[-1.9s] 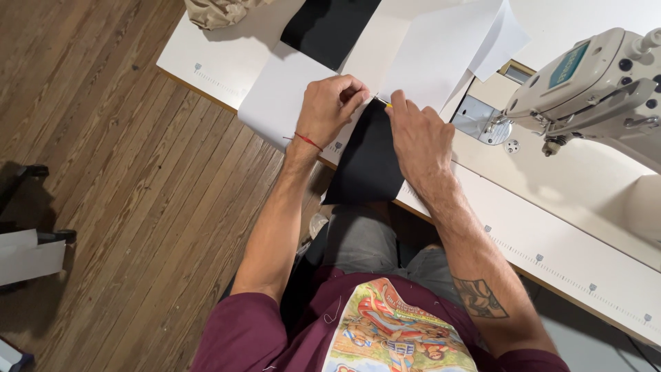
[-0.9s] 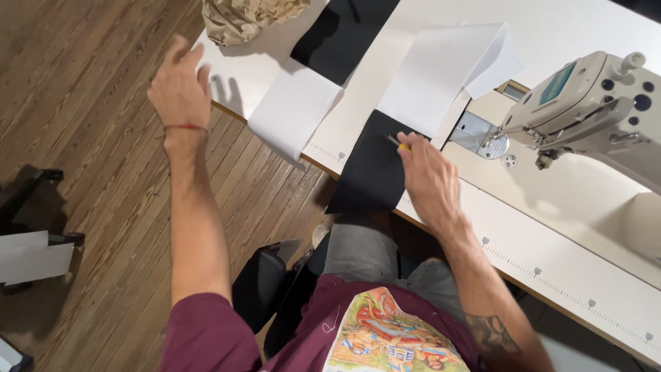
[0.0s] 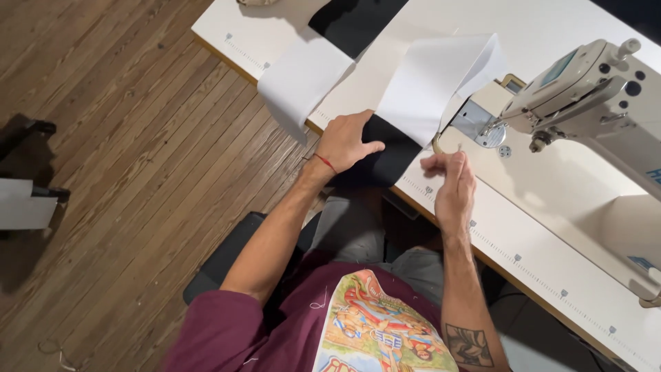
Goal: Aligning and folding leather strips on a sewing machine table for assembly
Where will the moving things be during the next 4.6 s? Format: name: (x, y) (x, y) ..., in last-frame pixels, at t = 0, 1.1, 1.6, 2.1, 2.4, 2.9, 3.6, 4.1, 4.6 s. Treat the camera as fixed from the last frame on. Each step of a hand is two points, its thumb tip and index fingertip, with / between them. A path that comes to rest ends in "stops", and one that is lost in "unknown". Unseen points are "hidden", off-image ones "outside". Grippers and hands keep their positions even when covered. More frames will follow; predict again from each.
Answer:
black and white leather strip: (401, 128) (200, 222) (198, 220) hidden hidden hidden hidden hidden hidden
black and white leather strip: (358, 17) (358, 17) (358, 17) (358, 17) (350, 30) (376, 37) (321, 99) (266, 122) (189, 117)
yellow seam ripper: (460, 150) (289, 229) (279, 241) (379, 237) (445, 235) (563, 231) (559, 232) (563, 228) (563, 228)
left hand: (386, 150)/(374, 125) (113, 178)/(102, 180) (147, 196)/(122, 190) (258, 152)/(253, 148) (336, 62)/(300, 22) (330, 66)/(330, 43) (237, 137)/(250, 114) (194, 118)/(190, 103) (93, 98)/(70, 69)
right hand: (459, 149)/(427, 164) (286, 258)/(290, 236) (277, 272)/(285, 251) (355, 235)/(362, 248) (431, 218)/(430, 237) (549, 223)/(560, 222) (547, 224)/(573, 220) (460, 178)/(466, 164) (301, 106)/(300, 82)

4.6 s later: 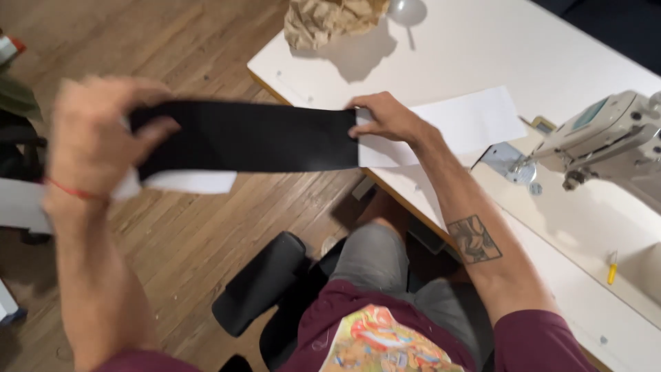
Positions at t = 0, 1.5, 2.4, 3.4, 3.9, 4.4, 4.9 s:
black and white leather strip: (253, 137) (422, 173) (423, 158) (435, 157) (435, 151) (425, 155) (423, 139)
yellow seam ripper: (611, 271) (611, 271) (611, 271) outside outside outside outside
left hand: (173, 117)/(161, 93) (504, 238)/(524, 210) (495, 246)/(514, 216) (493, 248)/(523, 216) (488, 250)/(516, 219) (496, 245)/(522, 209) (504, 223)/(521, 185)
right hand: (346, 133)/(345, 110) (513, 217)/(538, 199) (490, 238)/(517, 215) outside outside (499, 223)/(524, 197) (501, 212)/(525, 186)

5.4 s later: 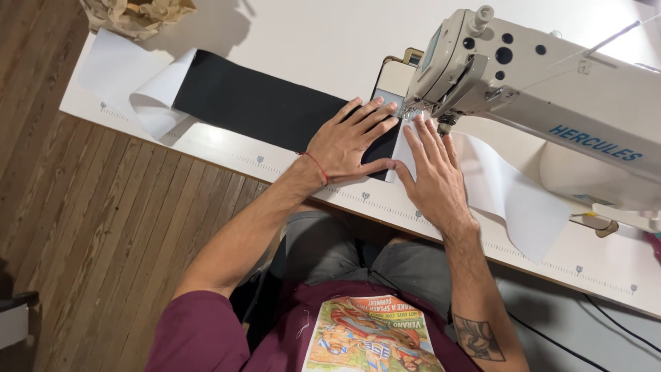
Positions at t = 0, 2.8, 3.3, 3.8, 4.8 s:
right hand: (393, 163)/(405, 127) (545, 285)/(549, 267) (395, 168)/(404, 144) (393, 167)/(405, 142) unknown

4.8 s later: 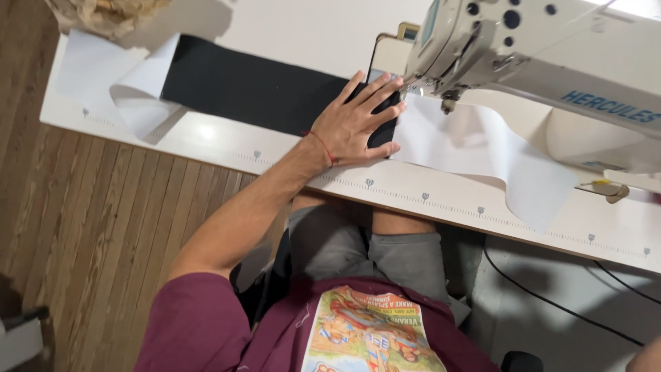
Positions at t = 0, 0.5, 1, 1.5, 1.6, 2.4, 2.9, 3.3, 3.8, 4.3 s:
left hand: (399, 146)/(404, 104) (398, 145)/(403, 104) (395, 143)/(401, 111) (390, 150)/(400, 119) (390, 148)/(401, 118) (392, 147)/(402, 117) (385, 138)/(397, 101) stops

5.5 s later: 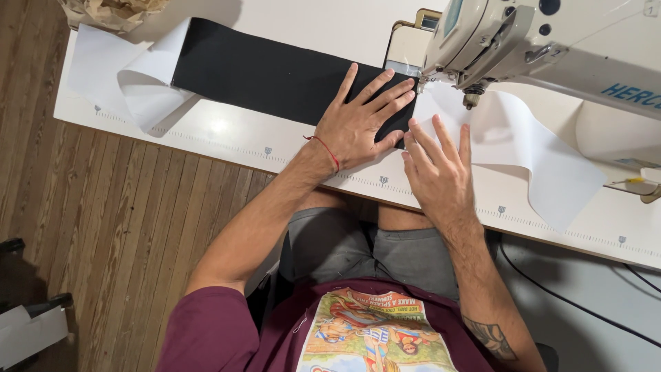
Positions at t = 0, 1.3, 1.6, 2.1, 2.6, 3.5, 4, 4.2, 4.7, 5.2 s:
black and white leather strip: (294, 83) (299, 64) (299, 59) (300, 52) (299, 50) (298, 45) (299, 46) (300, 36) (299, 23) (296, 23)
left hand: (403, 134)/(414, 91) (408, 115)/(420, 70) (409, 109)/(422, 67) (410, 112)/(427, 67) (412, 113)/(429, 65) (414, 109)/(426, 61) (414, 106)/(425, 68) (416, 96)/(427, 58) (416, 83)/(426, 44) (416, 83)/(428, 42)
right hand: (407, 154)/(406, 134) (405, 142)/(413, 118) (403, 141)/(416, 112) (407, 144)/(415, 119) (407, 142)/(415, 119) (404, 140)/(416, 113) (404, 139)/(417, 111) (405, 141)/(421, 104) (623, 187)/(655, 174) (606, 188)/(626, 174)

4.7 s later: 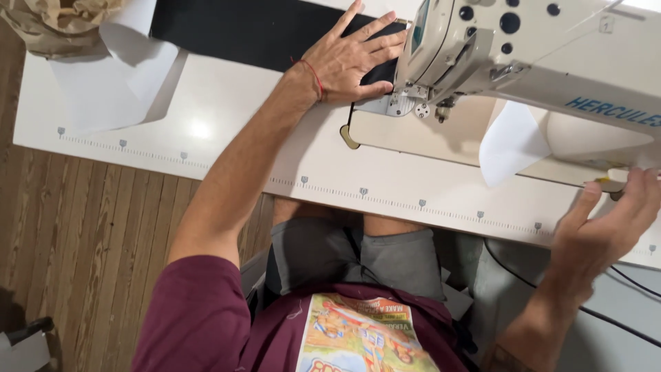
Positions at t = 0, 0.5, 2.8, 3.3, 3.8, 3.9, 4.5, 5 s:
black and white leather strip: (271, 31) (267, 31) (276, 37) (275, 24) (260, 48) (263, 47) (266, 83) (241, 140)
yellow seam ripper: (601, 181) (601, 181) (601, 181) (601, 181) (601, 181) (601, 181) (604, 180) (502, 205)
left hand: (394, 88)/(402, 47) (394, 88)/(403, 45) (399, 55)/(405, 24) (399, 50)/(404, 14) (387, 38)/(386, 15) (390, 29)/(387, 11) (370, 24)/(360, 14) (253, 106)/(244, 115)
right hand: (599, 184)/(629, 171) (584, 185)/(602, 170) unknown

